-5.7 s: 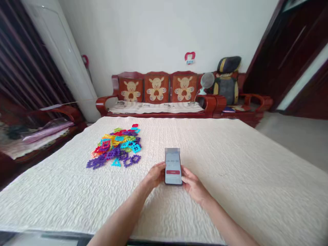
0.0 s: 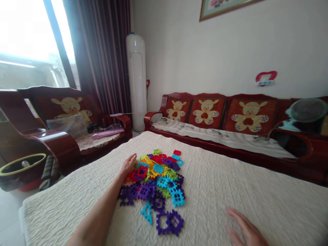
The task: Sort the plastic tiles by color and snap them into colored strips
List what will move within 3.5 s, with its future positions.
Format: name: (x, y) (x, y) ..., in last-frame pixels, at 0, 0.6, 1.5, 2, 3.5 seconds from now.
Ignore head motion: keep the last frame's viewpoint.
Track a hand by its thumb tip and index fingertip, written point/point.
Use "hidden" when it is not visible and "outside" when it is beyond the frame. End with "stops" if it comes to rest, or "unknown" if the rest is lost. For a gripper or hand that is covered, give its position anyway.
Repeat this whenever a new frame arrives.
pile of colorful plastic tiles: (155, 181) (148, 183) (146, 180) stops
left hand: (136, 156)/(136, 154) (133, 154)/(136, 155) (172, 244)/(180, 223) (138, 163)/(138, 160) (125, 182)/(127, 181)

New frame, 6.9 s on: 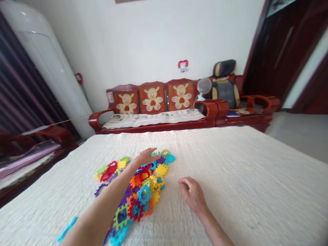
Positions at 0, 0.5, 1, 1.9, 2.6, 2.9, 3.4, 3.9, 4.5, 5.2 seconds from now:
pile of colorful plastic tiles: (141, 186) (133, 186) (140, 186) (141, 181) (135, 183) (137, 182) (142, 167) (143, 168) (150, 168) (153, 166)
solid purple square tile: hidden (160, 160) (160, 160) (162, 157) (169, 149) stops
left hand: (159, 155)/(156, 148) (83, 212)/(77, 207) (120, 183)/(117, 179) unknown
right hand: (184, 184)/(180, 184) (183, 185)/(181, 182) (184, 186)/(182, 184) (162, 156)/(164, 150) (136, 218)/(129, 199) (133, 232)/(127, 208) (160, 170)/(157, 158) (165, 193)/(156, 176) (174, 165)/(171, 153) (176, 155)/(173, 149)

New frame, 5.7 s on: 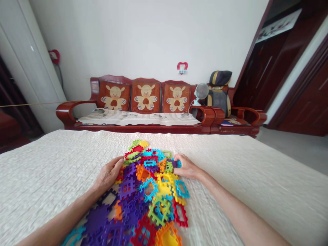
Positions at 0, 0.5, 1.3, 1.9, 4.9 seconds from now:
solid purple square tile: (176, 164) (202, 150) (202, 147) (202, 146) hidden
left hand: (123, 160)/(125, 158) (123, 162)/(124, 160) (120, 163)/(121, 159) (115, 153)/(117, 151) unknown
right hand: (174, 170)/(174, 163) (203, 153)/(202, 147) (203, 149)/(206, 145) (182, 148)/(182, 149) (201, 148)/(205, 144)

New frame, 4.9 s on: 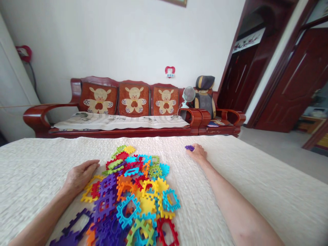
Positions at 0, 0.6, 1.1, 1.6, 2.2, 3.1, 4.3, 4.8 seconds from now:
purple window tile: hidden hidden hidden hidden hidden (151, 154) (194, 151) (194, 151)
right hand: (189, 150)/(193, 146) (189, 150)/(193, 148) (190, 150)/(194, 145) (135, 165)/(132, 163) (112, 165)/(122, 162) (157, 160)/(153, 151) (193, 154)/(197, 150) (194, 155)/(198, 150)

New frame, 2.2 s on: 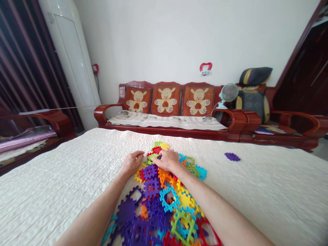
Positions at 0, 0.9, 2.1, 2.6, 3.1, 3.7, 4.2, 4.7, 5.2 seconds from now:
purple window tile: hidden (188, 154) (237, 160) stops
purple window tile: (151, 172) (151, 172) (151, 172) (151, 172) (151, 172) (151, 173) (155, 172) (198, 157) (227, 179)
right hand: (154, 157)/(160, 156) (194, 161)/(190, 152) (236, 164)/(241, 160) (238, 164)/(243, 159) (199, 159)/(195, 157) (156, 178)/(148, 169) (156, 178)/(150, 170) (203, 162)/(196, 155) (237, 188)/(226, 171)

